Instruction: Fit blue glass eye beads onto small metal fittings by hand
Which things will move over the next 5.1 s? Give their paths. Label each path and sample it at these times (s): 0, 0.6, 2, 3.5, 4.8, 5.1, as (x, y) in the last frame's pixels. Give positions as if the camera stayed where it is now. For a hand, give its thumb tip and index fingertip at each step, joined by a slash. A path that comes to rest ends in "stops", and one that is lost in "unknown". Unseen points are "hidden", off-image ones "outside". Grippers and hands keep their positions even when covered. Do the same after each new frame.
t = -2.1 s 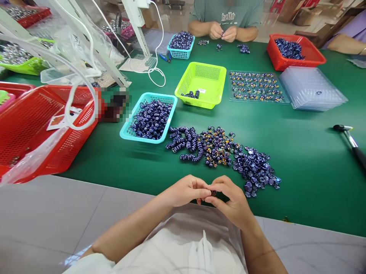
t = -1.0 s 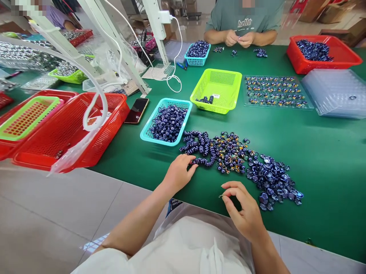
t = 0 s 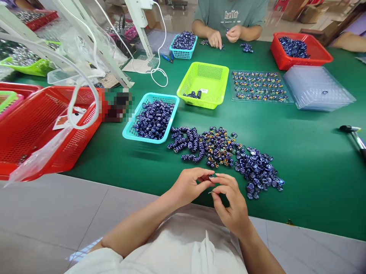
gold metal fitting with blue eye end: (210, 193) (215, 185) (214, 186) (212, 185) (217, 186) (217, 188)
dark blue ring bead: (213, 176) (213, 184) (214, 185) (212, 180) (217, 183) (217, 183)
left hand: (211, 182)/(215, 175) (215, 186)/(216, 183) (216, 191)/(219, 185) (213, 180)/(212, 176) (216, 186)/(220, 181) (217, 186)/(222, 181)
right hand: (217, 195)/(214, 194) (218, 184)/(217, 189) (217, 185)/(218, 192) (221, 186)/(218, 181) (222, 187)/(221, 191) (221, 186)/(221, 190)

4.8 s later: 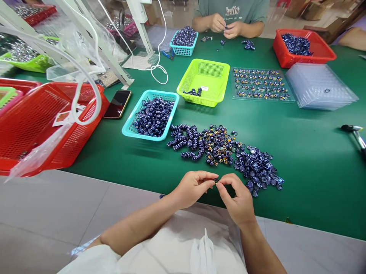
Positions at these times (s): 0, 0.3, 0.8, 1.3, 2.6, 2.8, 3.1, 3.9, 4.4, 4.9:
gold metal fitting with blue eye end: (216, 183) (216, 186) (216, 188) (210, 190) (212, 186) (213, 185) (213, 188) (211, 174) stops
dark blue ring bead: (216, 180) (216, 181) (216, 183) (214, 185) (213, 182) (214, 181) (215, 184) (214, 174) stops
left hand: (215, 184)/(219, 179) (215, 184)/(221, 179) (217, 185)/(219, 182) (215, 183)/(216, 181) (212, 184)/(215, 181) (212, 184)/(214, 181) (214, 185)/(215, 183) (215, 175)/(214, 170) stops
right hand: (221, 185)/(220, 188) (220, 184)/(219, 187) (220, 184)/(218, 184) (220, 194)/(212, 192) (220, 186)/(215, 181) (220, 185)/(216, 181) (219, 185)/(215, 186) (246, 176)/(245, 173) (227, 184)/(226, 180) (223, 183)/(221, 179)

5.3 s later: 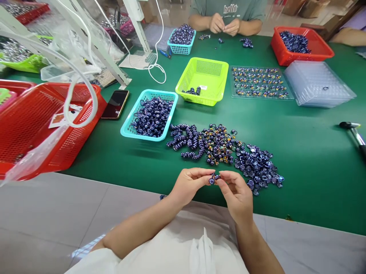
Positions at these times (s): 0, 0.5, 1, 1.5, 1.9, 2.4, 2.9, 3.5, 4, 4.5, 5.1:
gold metal fitting with blue eye end: (212, 180) (211, 181) (216, 182) (215, 189) (213, 196) (219, 195) (216, 189) hidden hidden hidden hidden
dark blue ring bead: (214, 177) (213, 178) (216, 179) (215, 185) (213, 193) (218, 192) (216, 186) hidden hidden hidden hidden
shiny blue cap bead: (217, 177) (215, 176) (217, 177) (215, 183) (213, 191) (217, 189) (216, 184) hidden hidden hidden hidden
gold metal fitting with blue eye end: hidden hidden hidden hidden hidden hidden hidden hidden hidden (220, 170) (224, 180)
left hand: (216, 179)/(215, 173) (211, 177)/(215, 173) (213, 182)/(219, 175) (213, 185)/(220, 182) (214, 194)/(212, 191) (220, 203)/(224, 179) (217, 196)/(223, 177) (150, 125)/(150, 117) (160, 130)/(155, 117) (165, 133)/(161, 119) (222, 182)/(225, 176)
right hand: (220, 182)/(219, 174) (218, 182)/(216, 177) (219, 181)/(217, 177) (216, 184)/(212, 182) (214, 193)/(207, 185) (217, 192)/(212, 190) (217, 187)/(212, 181) (221, 175)/(220, 161) (214, 167)/(209, 158) (226, 177)/(220, 171) (228, 183)/(227, 177)

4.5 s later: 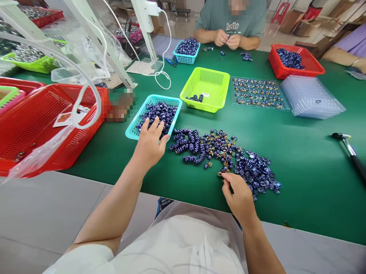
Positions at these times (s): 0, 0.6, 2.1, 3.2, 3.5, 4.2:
gold metal fitting with blue eye end: (220, 174) (224, 184) (218, 190) (215, 189) (210, 191) (217, 185)
dark blue ring bead: hidden hidden hidden (193, 170) (207, 181) (215, 184)
left hand: (169, 136)/(166, 123) (223, 186)/(225, 180) (215, 193)/(220, 187) (198, 174)/(197, 166) (213, 187)/(214, 181) (215, 188)/(218, 182)
right hand: (226, 182)/(220, 176) (229, 187)/(228, 181) (221, 194)/(219, 188) (220, 191)/(218, 192) (216, 194)/(213, 192) (222, 187)/(220, 189)

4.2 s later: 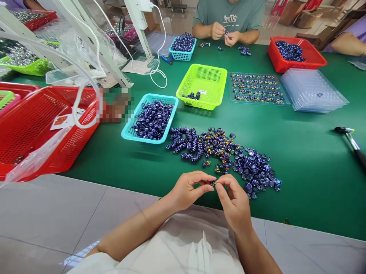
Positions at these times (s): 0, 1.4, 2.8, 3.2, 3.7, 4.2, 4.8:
left hand: (213, 187)/(216, 181) (209, 180)/(209, 177) (208, 183)/(215, 177) (210, 185)/(216, 180) (210, 186)/(214, 181) (210, 186)/(215, 181) (211, 181)/(212, 178)
right hand: (220, 186)/(217, 188) (213, 184)/(212, 183) (216, 187)/(213, 183) (216, 184)/(216, 189) (215, 184)/(215, 188) (214, 184)/(216, 188) (212, 183)/(214, 185)

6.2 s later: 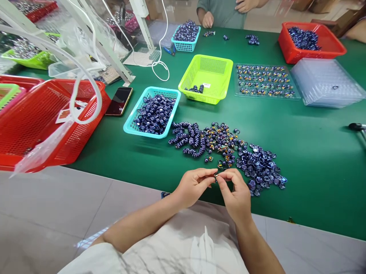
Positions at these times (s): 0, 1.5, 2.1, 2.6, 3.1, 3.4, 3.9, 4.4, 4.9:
gold metal fitting with blue eye end: (216, 177) (216, 185) (214, 184) (214, 185) (216, 188) (216, 181) (212, 173) (213, 178) (214, 181)
dark blue ring bead: (216, 175) (217, 180) (215, 180) (216, 182) (217, 184) (218, 177) (215, 171) (214, 175) (215, 178)
shiny blue cap bead: hidden hidden hidden hidden hidden hidden (228, 177) (216, 175) (216, 175)
left hand: (215, 179)/(219, 172) (217, 181)/(218, 177) (212, 182)/(217, 178) (213, 182)/(217, 179) (214, 184)/(219, 184) (217, 178)/(218, 176) (215, 171)/(214, 169) (214, 175)/(214, 172) (214, 177)/(217, 173)
right hand: (221, 178)/(219, 179) (222, 187)/(219, 182) (221, 186)/(218, 182) (219, 184)/(217, 183) (220, 185)/(217, 187) (241, 172)/(238, 168) (233, 179)/(229, 179) (220, 180)/(217, 174) (219, 179)/(216, 173)

